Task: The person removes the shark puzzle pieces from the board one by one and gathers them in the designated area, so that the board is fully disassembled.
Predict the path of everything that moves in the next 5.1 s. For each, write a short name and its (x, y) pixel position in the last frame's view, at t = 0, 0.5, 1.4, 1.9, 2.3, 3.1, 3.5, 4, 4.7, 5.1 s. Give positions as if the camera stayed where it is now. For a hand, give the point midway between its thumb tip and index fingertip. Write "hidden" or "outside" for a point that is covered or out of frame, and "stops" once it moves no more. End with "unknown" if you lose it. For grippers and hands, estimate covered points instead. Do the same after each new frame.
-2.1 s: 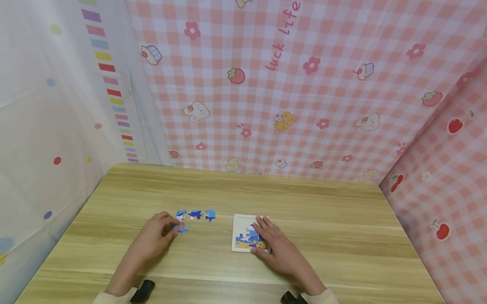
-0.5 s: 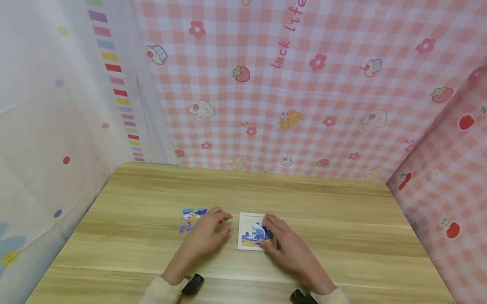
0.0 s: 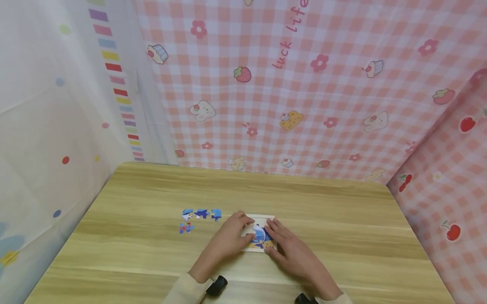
white and light blue puzzle piece: (259, 232) (259, 233) (259, 233) (258, 232) (251, 230) (222, 223) (207, 219) (202, 227) stops
left hand: (253, 225) (256, 229) (257, 228) (257, 227) (251, 225) (224, 220) (210, 218) (205, 222) stops

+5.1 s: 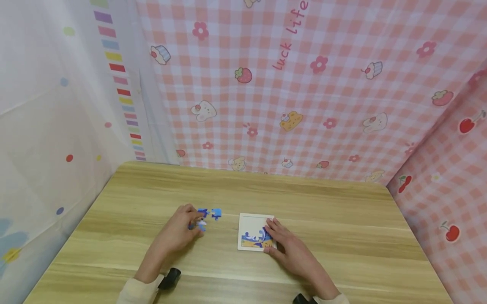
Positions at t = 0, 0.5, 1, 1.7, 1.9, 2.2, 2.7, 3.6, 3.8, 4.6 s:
blue puzzle piece with dark blue curve: (267, 234) (267, 234) (267, 234) (268, 233) (267, 233) (268, 234) (268, 233) (266, 232) (264, 231) (246, 227)
left hand: (205, 219) (223, 218) (249, 223) (264, 230) (264, 231) (264, 230) (263, 230) (262, 229) (261, 226) (238, 222)

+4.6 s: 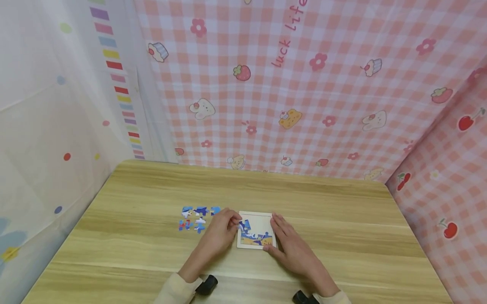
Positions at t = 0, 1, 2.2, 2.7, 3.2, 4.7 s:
blue puzzle piece with dark blue curve: (245, 225) (245, 228) (222, 221) (216, 225) stops
left hand: (238, 221) (243, 225) (221, 219) (216, 222) (215, 221) (247, 234)

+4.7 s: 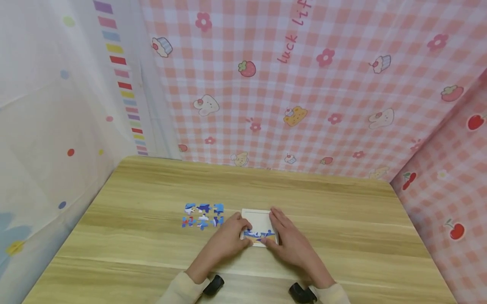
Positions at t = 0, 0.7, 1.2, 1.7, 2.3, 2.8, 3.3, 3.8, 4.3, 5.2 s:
blue and sandy yellow corner puzzle piece: (249, 236) (249, 237) (249, 236) (248, 235) (231, 231) (208, 229) (189, 234) (186, 237) stops
left hand: (250, 232) (250, 232) (250, 232) (249, 231) (233, 227) (211, 226) (193, 229) (190, 231) (191, 228) (246, 228)

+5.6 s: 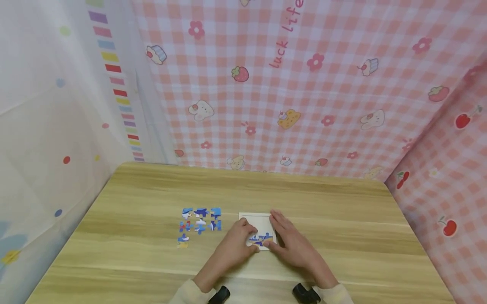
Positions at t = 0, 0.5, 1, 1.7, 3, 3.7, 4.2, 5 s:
yellow and dark blue edge puzzle piece: (257, 240) (257, 240) (257, 240) (248, 237) (204, 240) (198, 241) stops
left hand: (257, 236) (256, 238) (257, 237) (248, 234) (206, 236) (200, 237) (208, 232) (254, 231)

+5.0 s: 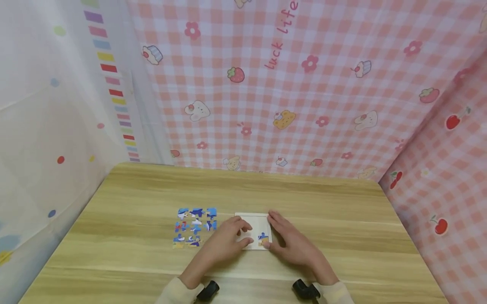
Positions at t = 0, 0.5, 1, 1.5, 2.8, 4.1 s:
orange and blue corner puzzle piece: (263, 240) (263, 239) (264, 240) (264, 240) (242, 234) (218, 234)
left hand: (250, 231) (261, 234) (261, 236) (262, 236) (242, 229) (220, 229)

